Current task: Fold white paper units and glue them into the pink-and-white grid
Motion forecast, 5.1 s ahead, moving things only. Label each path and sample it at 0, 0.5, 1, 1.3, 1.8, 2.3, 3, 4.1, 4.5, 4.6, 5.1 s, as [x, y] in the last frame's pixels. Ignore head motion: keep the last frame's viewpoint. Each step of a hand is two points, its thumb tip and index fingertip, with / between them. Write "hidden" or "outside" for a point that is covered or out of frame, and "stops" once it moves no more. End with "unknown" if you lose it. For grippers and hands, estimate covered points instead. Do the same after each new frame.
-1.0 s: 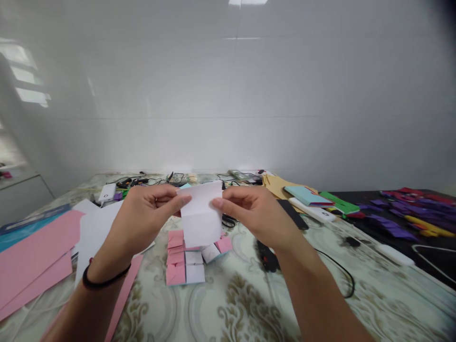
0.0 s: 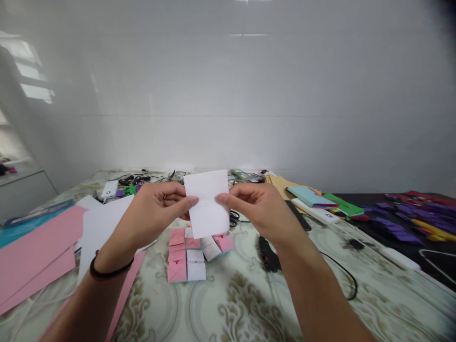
small white paper sheet: [207, 202] [203, 196] [201, 192] [201, 191] [201, 210] [206, 229] [204, 213] [205, 215] [180, 190] [185, 191] [190, 203]
left hand: [199, 200]/[197, 210] [195, 196]/[194, 204] [193, 192]/[187, 202] [193, 192]/[188, 202] [204, 203]/[202, 202] [207, 209]/[211, 219] [201, 200]/[206, 203] [207, 200]/[209, 207] [174, 175]/[175, 182] [174, 173]/[176, 180] [185, 181]/[183, 193]
right hand: [215, 194]/[227, 211] [211, 197]/[225, 214] [210, 200]/[229, 223] [211, 200]/[231, 222] [216, 196]/[216, 206] [216, 213]/[214, 216] [214, 204]/[212, 209] [213, 202]/[212, 212] [229, 196]/[228, 190] [215, 208]/[214, 178] [195, 221]/[187, 193]

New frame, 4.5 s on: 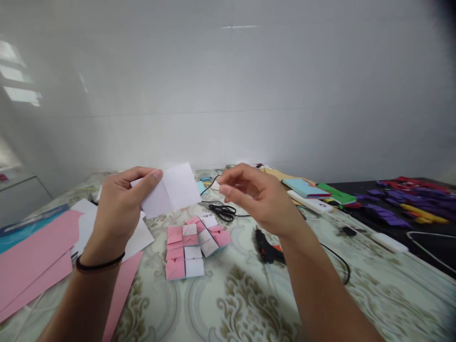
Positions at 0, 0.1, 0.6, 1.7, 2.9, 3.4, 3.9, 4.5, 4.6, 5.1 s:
small white paper sheet: [169, 189] [175, 190] [179, 202] [179, 183] [191, 207] [192, 205] [193, 212] [201, 196] [200, 196] [186, 193]
left hand: [162, 174]/[164, 181] [162, 172]/[164, 179] [173, 180]/[172, 191] [187, 187]/[187, 192] [186, 204]/[193, 199] [174, 199]/[175, 204] [188, 207]/[192, 212] [188, 211]/[184, 166] [197, 211]/[195, 176] [200, 205]/[200, 190]
right hand: [216, 192]/[216, 186] [204, 205]/[201, 175] [185, 219]/[175, 191] [205, 187]/[192, 175] [199, 202]/[197, 204] [214, 198]/[215, 204] [198, 207]/[200, 213] [208, 182]/[213, 182] [205, 184]/[209, 184] [193, 206]/[199, 191]

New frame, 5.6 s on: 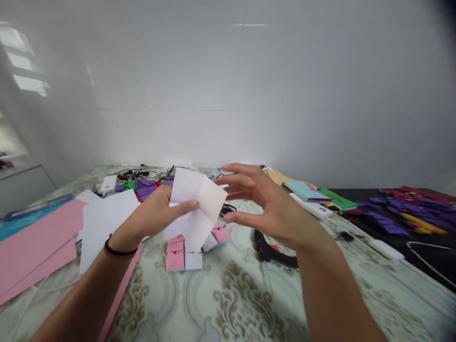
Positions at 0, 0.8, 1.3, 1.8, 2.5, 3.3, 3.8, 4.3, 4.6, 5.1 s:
small white paper sheet: [195, 207] [203, 246] [211, 245] [207, 253] [204, 256] [197, 255] [186, 248] [194, 251] [204, 255] [191, 285]
left hand: [200, 205]/[200, 208] [183, 239]/[181, 253] [187, 261]/[182, 216] [196, 266]/[198, 257] [197, 265]/[184, 231] [199, 263]/[196, 275] [185, 247]/[191, 260] [191, 259]/[194, 279] [197, 267]/[207, 262] [190, 270]/[197, 244]
right hand: [220, 219]/[214, 179] [219, 262]/[212, 253] [218, 268]/[212, 254] [215, 267]/[207, 258] [212, 256]/[211, 270] [210, 259]/[211, 249] [198, 252]/[203, 220] [205, 259]/[201, 241] [204, 251]/[207, 239] [192, 287]/[190, 276]

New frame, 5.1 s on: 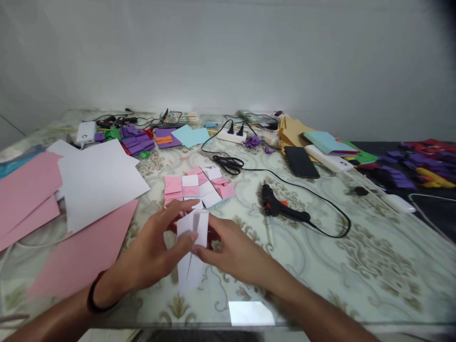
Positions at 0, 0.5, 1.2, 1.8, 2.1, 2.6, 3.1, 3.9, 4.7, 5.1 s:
small white paper sheet: [192, 247] [200, 255] [205, 233] [201, 226] [200, 223] [203, 219] [204, 226] [205, 230] [208, 235] [204, 214]
left hand: [191, 233]/[198, 204] [189, 224]/[185, 227] [189, 216]/[189, 210] [189, 217]/[188, 216] [190, 219]/[190, 213] [187, 219]/[188, 210] [192, 226]/[199, 217] [193, 234]/[210, 218] [195, 239]/[209, 223] [182, 212]/[181, 200]
right hand: [192, 248]/[190, 235] [199, 247]/[186, 218] [212, 227]/[202, 215] [208, 223]/[203, 212] [210, 219]/[206, 212] [211, 220]/[209, 203] [210, 237]/[214, 215] [217, 223]/[216, 210] [208, 235]/[205, 219] [227, 208]/[233, 200]

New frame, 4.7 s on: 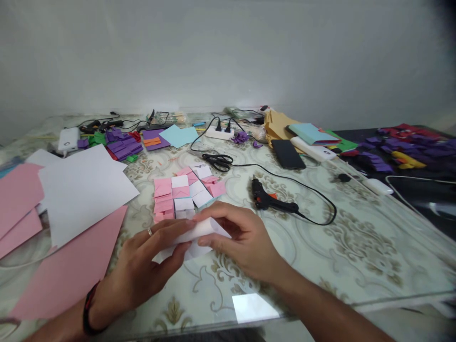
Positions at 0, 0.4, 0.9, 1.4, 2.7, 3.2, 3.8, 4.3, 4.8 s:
small white paper sheet: [195, 237] [190, 216] [187, 219] [171, 221] [185, 232] [185, 238] [188, 241] [190, 246] [187, 242]
left hand: [183, 242]/[195, 226] [167, 216]/[165, 204] [167, 220]/[163, 201] [171, 220]/[170, 230] [183, 239]/[187, 238] [180, 241]/[185, 253] [183, 242]/[176, 257] [188, 246]/[189, 244] [173, 240]/[181, 249]
right hand: [193, 239]/[190, 221] [212, 209]/[218, 199] [201, 219]/[202, 209] [185, 237]/[193, 237] [194, 230]/[193, 233] [188, 243]/[195, 246] [186, 249]/[201, 251] [187, 247]/[193, 253] [199, 238]/[185, 244]

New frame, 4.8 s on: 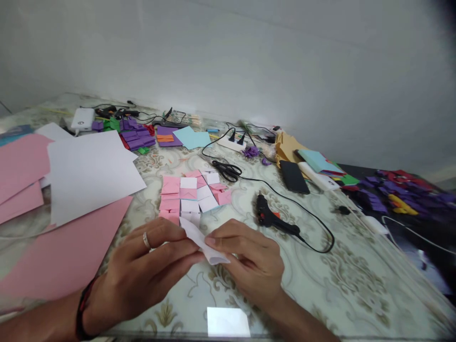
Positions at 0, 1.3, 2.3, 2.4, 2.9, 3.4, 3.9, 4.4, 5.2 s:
small white paper sheet: [203, 245] [198, 242] [195, 263] [196, 263] [196, 252] [193, 260] [194, 256] [196, 249] [196, 235]
left hand: [190, 240]/[198, 251] [194, 238]/[197, 244] [194, 244]/[197, 259] [193, 243]/[196, 260] [198, 240]/[196, 251] [199, 240]/[197, 251] [200, 242]/[195, 255] [199, 241]/[191, 255] [197, 233]/[191, 245]
right hand: [212, 243]/[202, 247] [200, 241]/[205, 258] [203, 248]/[207, 265] [203, 248]/[208, 265] [204, 234]/[217, 255] [200, 240]/[206, 255] [201, 234]/[214, 251] [201, 232]/[210, 249] [195, 235]/[202, 248]

